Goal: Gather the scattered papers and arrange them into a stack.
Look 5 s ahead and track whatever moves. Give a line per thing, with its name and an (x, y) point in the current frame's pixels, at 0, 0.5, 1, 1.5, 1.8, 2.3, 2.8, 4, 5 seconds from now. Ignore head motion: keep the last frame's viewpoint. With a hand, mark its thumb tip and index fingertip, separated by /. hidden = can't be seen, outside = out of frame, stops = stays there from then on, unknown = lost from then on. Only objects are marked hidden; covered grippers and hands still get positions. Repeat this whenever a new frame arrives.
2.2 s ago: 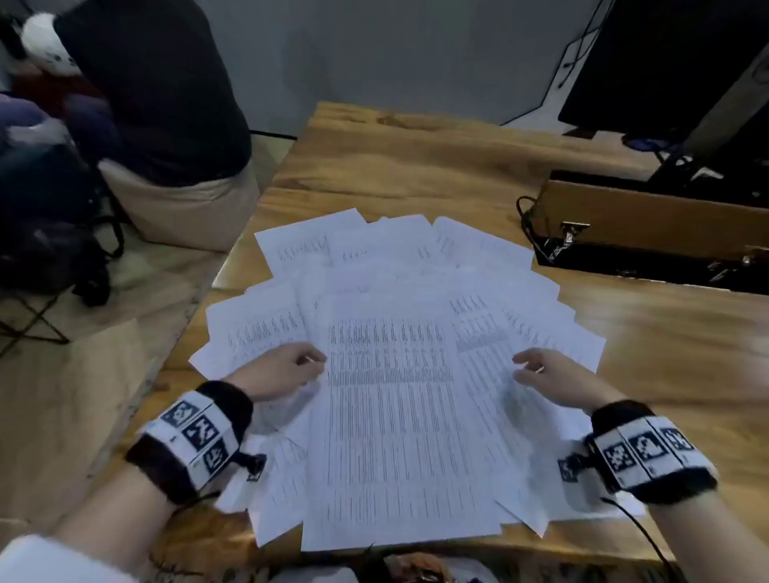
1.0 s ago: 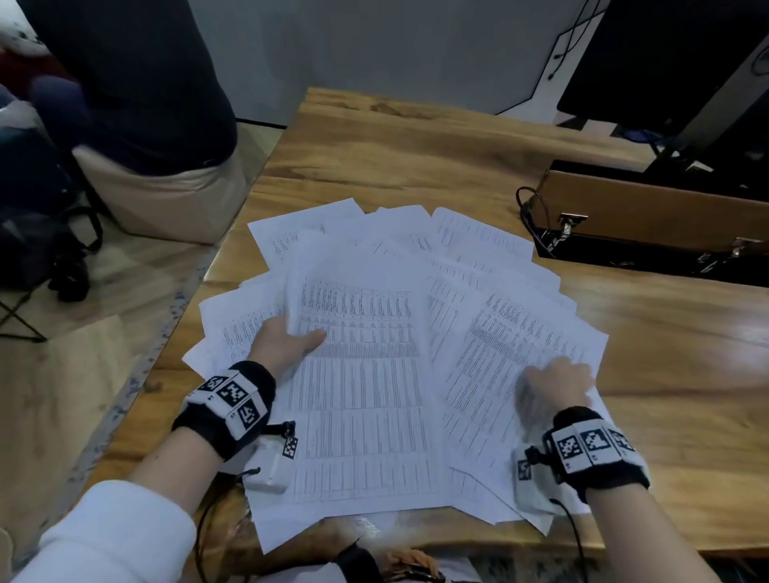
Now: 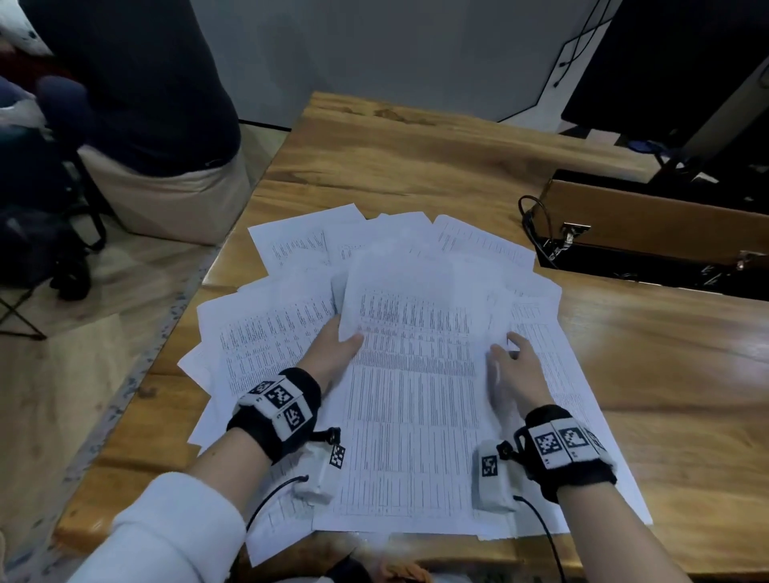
stack of printed white papers: (412, 394) (426, 406) (423, 407) (403, 414) (396, 403) (365, 383) (382, 391) (410, 410) (360, 387)
left hand: (365, 331)/(359, 315) (315, 336)/(298, 307) (255, 338)/(247, 339) (331, 300)/(319, 311) (351, 353)/(332, 341) (302, 334)/(304, 328) (327, 339)/(323, 333) (356, 351)/(339, 330) (300, 349)/(292, 335)
right hand: (494, 344)/(506, 334) (485, 366)/(484, 354) (488, 359)/(485, 348) (448, 369)/(447, 358) (441, 353)/(440, 340) (511, 370)/(565, 368) (518, 367)/(555, 373) (471, 368)/(478, 377) (479, 356)/(478, 358)

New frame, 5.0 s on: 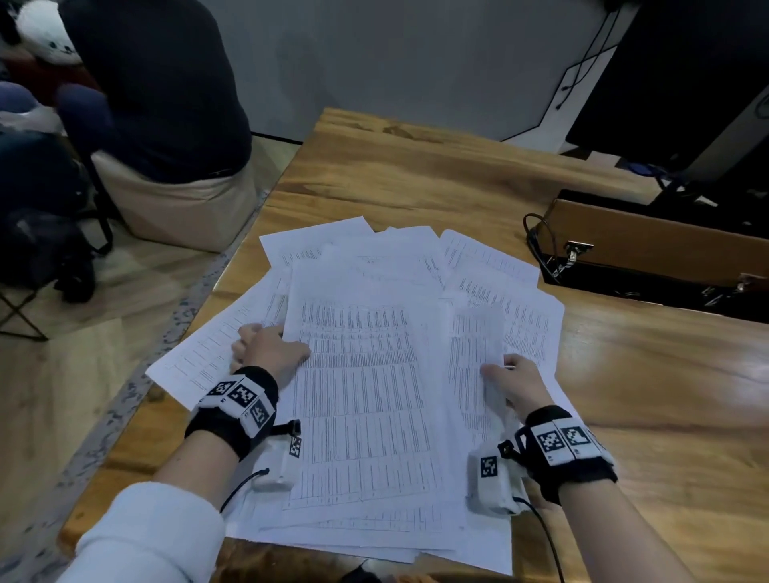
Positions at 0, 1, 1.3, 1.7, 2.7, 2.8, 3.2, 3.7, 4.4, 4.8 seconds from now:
stack of printed white papers: (367, 397) (417, 395) (395, 407) (429, 385) (419, 394) (412, 402) (403, 384) (360, 359) (373, 356) (366, 359)
left hand: (309, 357)/(300, 343) (290, 339)/(264, 331) (326, 344)/(323, 356) (262, 352)/(227, 339) (344, 307)/(342, 334) (358, 305)/(350, 331) (364, 351)/(356, 340) (306, 328)/(301, 323) (330, 335)/(328, 322) (313, 343)/(309, 324)
right hand: (485, 370)/(484, 371) (480, 372)/(480, 367) (446, 366)/(447, 363) (478, 365)/(478, 358) (463, 362)/(457, 356) (449, 375)/(447, 365) (450, 328)/(458, 332) (454, 361)/(478, 337) (458, 331)/(450, 324) (481, 345)/(491, 352)

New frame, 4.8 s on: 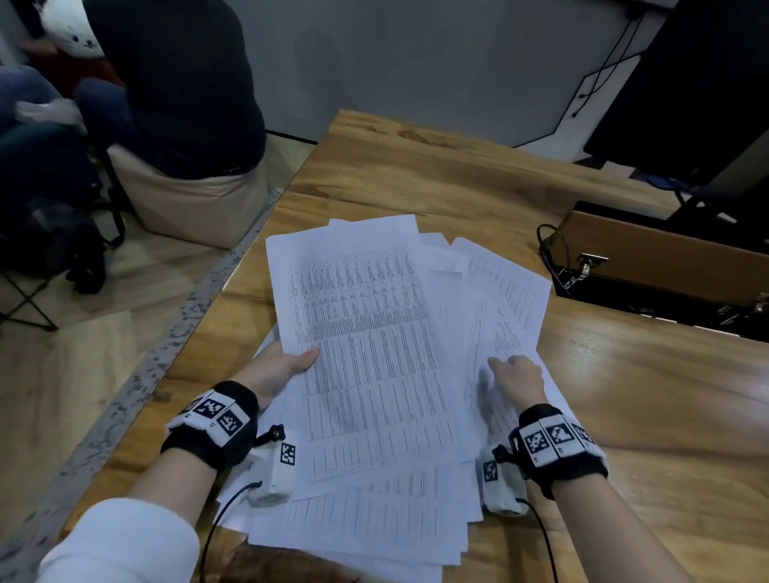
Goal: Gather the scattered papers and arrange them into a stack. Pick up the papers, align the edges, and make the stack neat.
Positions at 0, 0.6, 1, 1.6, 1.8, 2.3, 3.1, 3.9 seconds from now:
stack of printed white papers: (373, 367) (392, 375) (415, 379) (416, 402) (414, 404) (430, 348) (464, 226) (466, 253)
left hand: (320, 349)/(317, 329) (352, 348)/(352, 332) (375, 356)/(335, 329) (325, 341)/(321, 354) (344, 334)/(347, 352) (382, 333)/(370, 307) (387, 249)/(381, 213) (392, 89)/(380, 109)
right hand: (490, 358)/(500, 364) (463, 336)/(458, 353) (471, 392)/(459, 368) (472, 385)/(465, 380) (459, 384)/(457, 382) (484, 336)/(483, 322) (544, 264)/(535, 230) (552, 214)/(563, 170)

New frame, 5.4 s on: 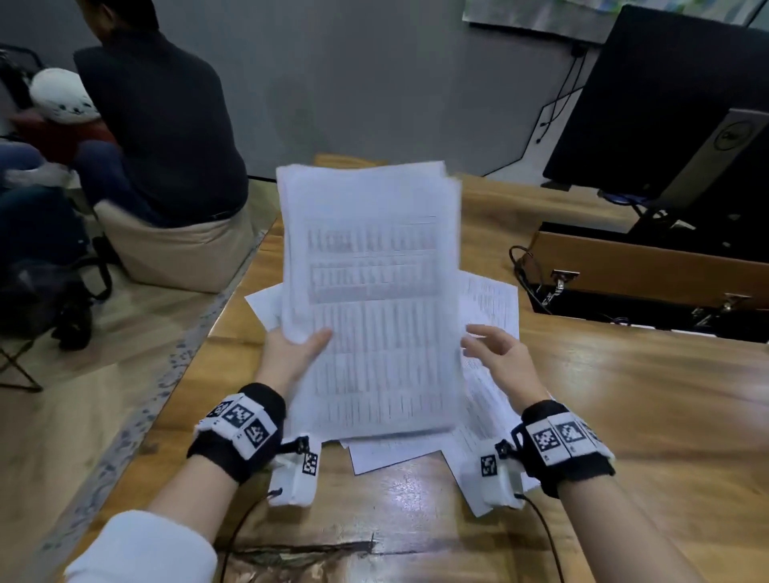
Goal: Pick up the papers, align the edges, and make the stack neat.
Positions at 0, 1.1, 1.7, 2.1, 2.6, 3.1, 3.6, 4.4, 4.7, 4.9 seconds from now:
stack of printed white papers: (373, 307) (380, 364) (357, 359) (355, 361) (374, 381) (381, 386) (342, 353) (371, 376) (375, 377) (380, 382)
left hand: (332, 328)/(323, 319) (347, 366)/(333, 358) (312, 363)/(306, 353) (305, 365)/(303, 354) (331, 384)/(325, 373) (344, 372)/(336, 362) (298, 367)/(294, 357) (325, 374)/(324, 351) (324, 373)/(327, 351) (335, 377)/(327, 351)
right hand: (463, 342)/(464, 331) (453, 380)/(450, 377) (461, 378)/(491, 359) (449, 382)/(446, 358) (453, 377)/(444, 373) (471, 373)/(461, 361) (454, 355)/(459, 335) (463, 396)/(473, 398) (459, 372)/(465, 383) (458, 375)/(462, 383)

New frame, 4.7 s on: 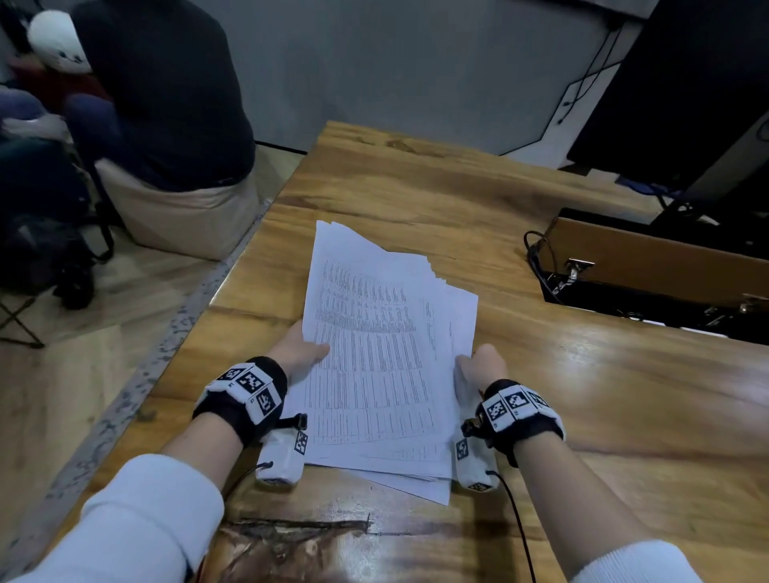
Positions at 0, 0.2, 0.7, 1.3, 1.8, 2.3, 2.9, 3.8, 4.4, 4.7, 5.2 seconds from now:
stack of printed white papers: (379, 357) (383, 363) (388, 373) (397, 350) (402, 348) (434, 244) (455, 268) (445, 300) (439, 299) (456, 258) (430, 282)
left hand: (327, 350)/(331, 328) (338, 355)/(330, 327) (337, 350)/(328, 334) (339, 362)/(344, 340) (343, 350)/(334, 322) (368, 270)/(338, 239) (432, 204)/(384, 121) (408, 166)/(393, 152) (387, 191)/(350, 144) (401, 186)/(350, 139) (405, 263)/(370, 229)
right hand: (464, 358)/(470, 370) (463, 360)/(467, 369) (449, 360)/(447, 369) (456, 368)/(453, 359) (459, 365)/(462, 344) (497, 309)/(509, 275) (570, 235)/(568, 190) (582, 167)/(602, 138) (565, 239)/(561, 203) (531, 238)/(551, 207) (491, 283)/(503, 260)

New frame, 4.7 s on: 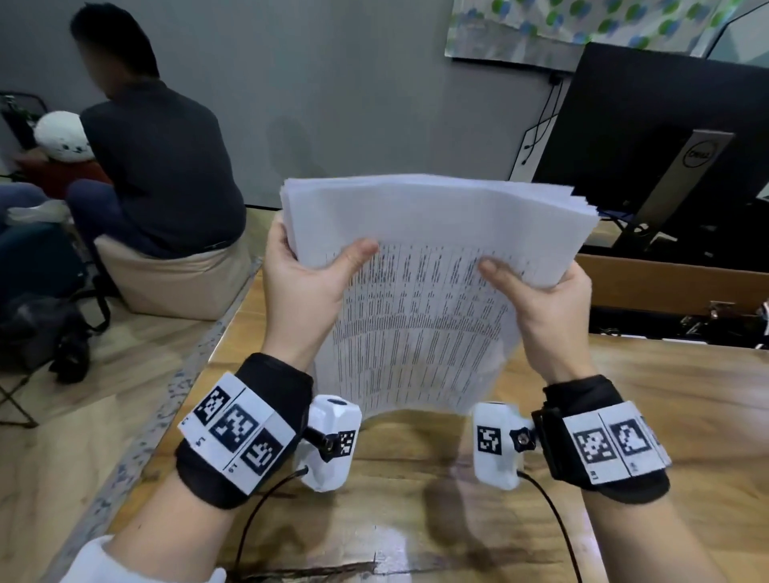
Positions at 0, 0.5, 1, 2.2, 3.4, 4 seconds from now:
stack of printed white papers: (423, 295) (407, 318) (382, 260) (410, 364) (398, 364) (408, 343)
left hand: (368, 241)/(323, 208) (380, 303)/(350, 277) (328, 263)/(324, 255) (327, 354)/(314, 337) (314, 332)/(270, 289) (308, 327)/(301, 317)
right hand: (484, 271)/(498, 244) (462, 313)/(469, 292) (461, 346)/(458, 334) (490, 372)/(499, 348) (523, 305)/(532, 310) (504, 331)/(521, 312)

